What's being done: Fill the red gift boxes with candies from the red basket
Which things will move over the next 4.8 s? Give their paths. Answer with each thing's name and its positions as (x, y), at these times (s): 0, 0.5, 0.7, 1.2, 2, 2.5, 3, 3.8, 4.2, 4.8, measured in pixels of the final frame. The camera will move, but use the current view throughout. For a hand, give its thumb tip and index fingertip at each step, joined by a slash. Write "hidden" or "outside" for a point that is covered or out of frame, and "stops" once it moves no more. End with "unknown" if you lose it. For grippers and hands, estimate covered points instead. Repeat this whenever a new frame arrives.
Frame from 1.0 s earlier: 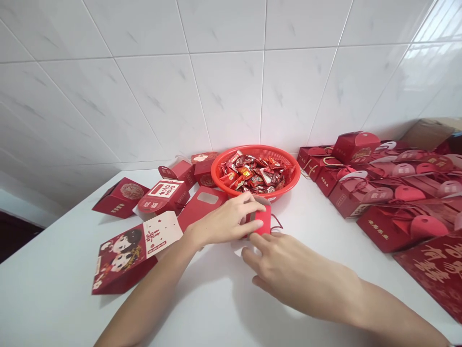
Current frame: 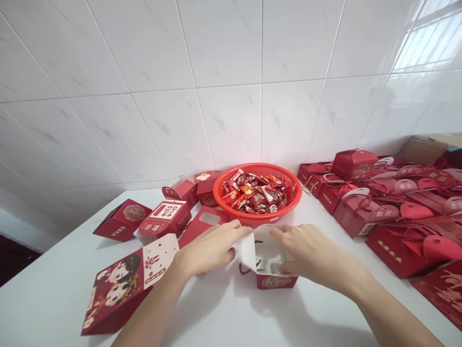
red gift box with round gold emblem and cord handles: (271, 258) (270, 266) (260, 257) (265, 265) (260, 263) stops
handful of red and white wrapped candies: hidden hidden hidden hidden hidden (261, 183) (263, 180) (277, 178) (273, 183) (278, 179)
left hand: (231, 248)/(256, 235) (260, 252)/(271, 251) (250, 256)/(260, 250) (254, 291)/(268, 237) (241, 200)/(245, 199) (253, 206)/(252, 201) (254, 181)/(255, 179) (254, 198)/(250, 201) (258, 179)/(258, 180) (266, 204)/(268, 201)
right hand: (287, 260)/(281, 249) (273, 258)/(267, 257) (275, 249)/(265, 250) (286, 277)/(281, 253) (251, 183)/(250, 189) (264, 182)/(263, 172) (257, 178)/(265, 169) (269, 173)/(274, 174) (265, 176)/(268, 176) (273, 170)/(276, 172)

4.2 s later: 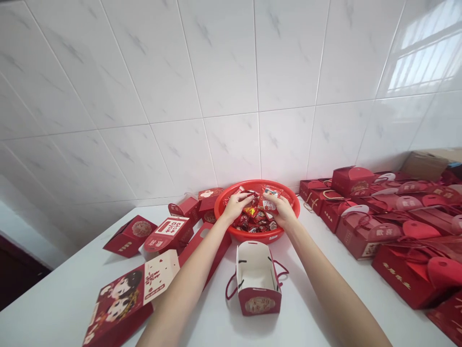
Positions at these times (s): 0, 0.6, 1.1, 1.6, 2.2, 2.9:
handful of red and white wrapped candies: (270, 200) (275, 196) (277, 195) (275, 195) (272, 194) (255, 239)
red wrapped candy: hidden hidden hidden (256, 209) (261, 217) (237, 248)
left hand: (256, 196)/(257, 196) (265, 221)/(268, 218) (262, 225)/(269, 220) (252, 214)/(258, 210) (257, 221)/(260, 219) (242, 258)/(245, 254)
right hand: (262, 193)/(266, 193) (269, 187)/(273, 189) (271, 188)/(275, 188) (271, 189)/(274, 189) (267, 189)/(269, 190) (247, 258)/(259, 248)

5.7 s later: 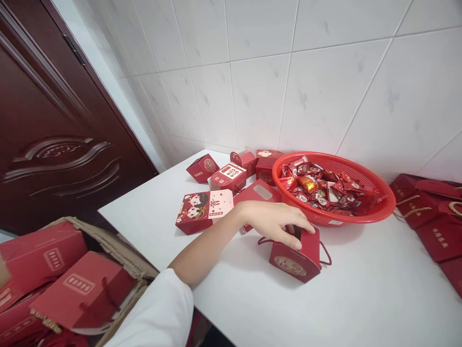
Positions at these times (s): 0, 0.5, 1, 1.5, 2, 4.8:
red gift box with round gold emblem and cord handles: (295, 254) (294, 252) (293, 251) (294, 247) (306, 250) hidden
left hand: (301, 249)/(315, 235) (305, 243)/(321, 234) (292, 236)/(294, 231) (291, 238)/(291, 226) (328, 229)/(335, 194) unknown

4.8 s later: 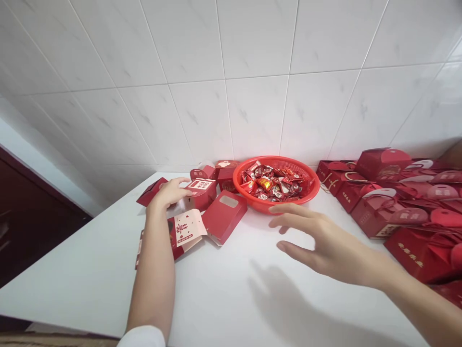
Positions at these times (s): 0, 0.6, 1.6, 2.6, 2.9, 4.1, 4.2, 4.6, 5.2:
red gift box with cream double-happiness label: (200, 193) (205, 190) (291, 248) (277, 231) (279, 229) (270, 230) stops
right hand: (282, 244)/(270, 232) (245, 217)/(238, 213) (299, 224)/(314, 240) (289, 180)/(283, 178) (283, 186)/(277, 182) (287, 155)/(286, 158) (287, 156)/(287, 158) (279, 193)/(285, 186) (282, 199)/(278, 192)

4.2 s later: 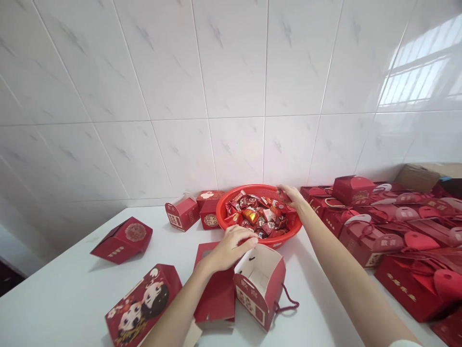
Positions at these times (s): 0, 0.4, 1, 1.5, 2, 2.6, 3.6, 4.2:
red gift box with cream double-happiness label: (260, 286) (260, 285) (260, 286) (260, 284) (259, 290) (260, 284) (260, 288) (281, 292)
small bunch of red wrapped candies: hidden hidden (266, 220) (261, 217) (250, 248) (257, 282) (257, 282) hidden
left hand: (258, 239)/(261, 243) (257, 238)/(260, 244) (257, 238)/(259, 247) (255, 236)/(258, 235) (253, 238)/(243, 250) (253, 237)/(259, 236) (253, 236)/(260, 242) (265, 269)/(259, 276)
right hand: (272, 185)/(272, 188) (267, 226)/(273, 217) (271, 233)/(266, 225) (260, 213)/(261, 218) (243, 256)/(247, 257) (277, 212)/(270, 213) (263, 257)/(259, 259) (273, 268)/(269, 248)

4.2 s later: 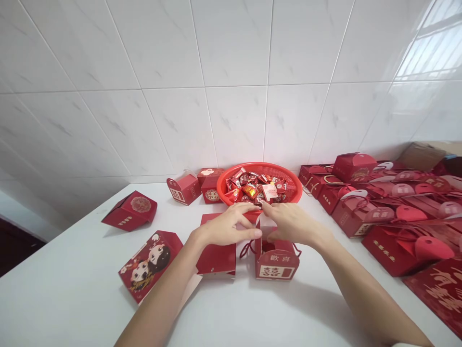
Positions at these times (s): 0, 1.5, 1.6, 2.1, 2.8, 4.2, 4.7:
red gift box with cream double-happiness label: (275, 253) (288, 254) (288, 254) (290, 250) (285, 250) outside hidden
left hand: (261, 234)/(256, 241) (288, 249)/(288, 243) (289, 249)/(288, 239) (287, 245)/(283, 228) (292, 243)/(292, 204) (276, 225)/(279, 215) (258, 210)/(264, 200)
right hand: (269, 234)/(266, 218) (295, 255)/(285, 230) (297, 255)/(281, 231) (314, 212)/(301, 200) (277, 237)/(279, 229) outside unknown

